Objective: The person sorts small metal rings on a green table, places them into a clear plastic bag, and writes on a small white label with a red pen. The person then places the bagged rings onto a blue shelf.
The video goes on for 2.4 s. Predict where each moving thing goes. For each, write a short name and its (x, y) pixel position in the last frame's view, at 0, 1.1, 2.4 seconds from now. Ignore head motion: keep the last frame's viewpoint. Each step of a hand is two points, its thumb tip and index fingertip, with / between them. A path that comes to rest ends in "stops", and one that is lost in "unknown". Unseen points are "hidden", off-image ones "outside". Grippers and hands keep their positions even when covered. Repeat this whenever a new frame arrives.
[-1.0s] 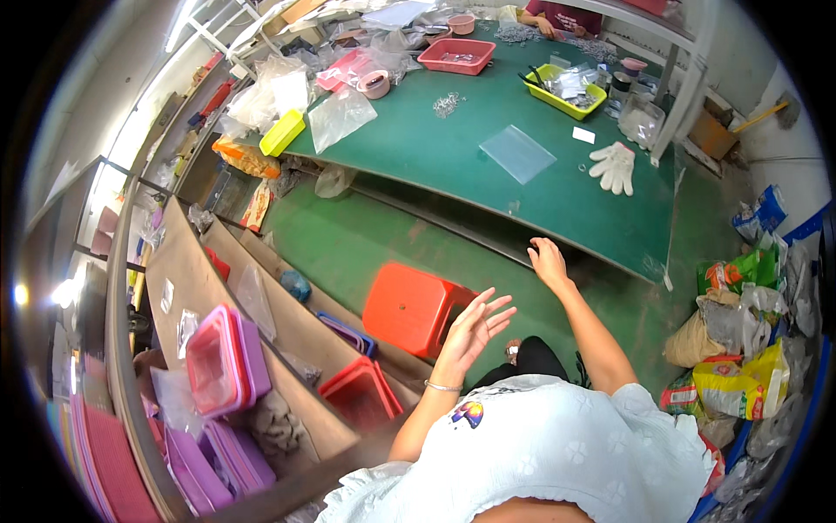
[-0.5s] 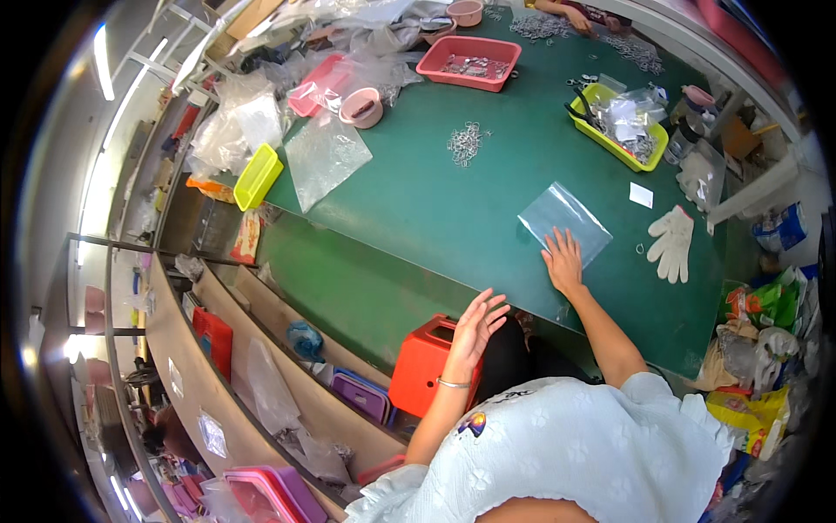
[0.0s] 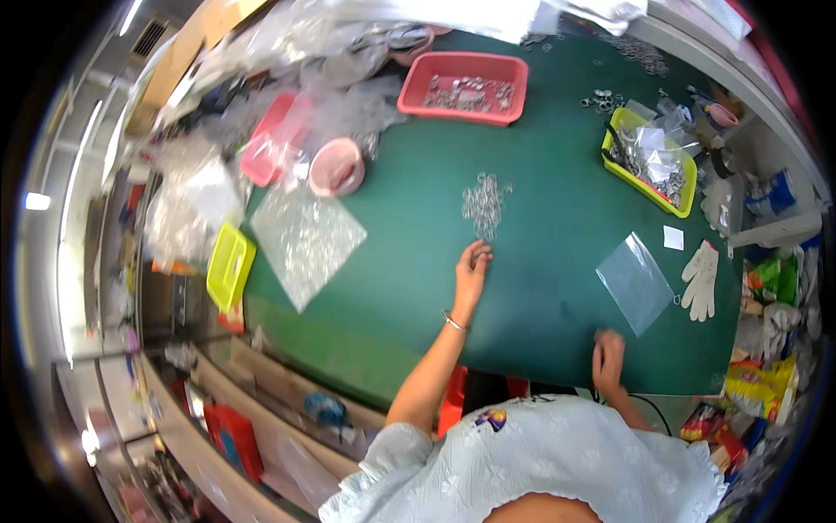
left hand: (484, 251)/(483, 239) (416, 433)/(417, 432) (416, 370)/(415, 371)
right hand: (598, 348)/(599, 338) (545, 428)/(548, 429) (513, 422)/(518, 418)

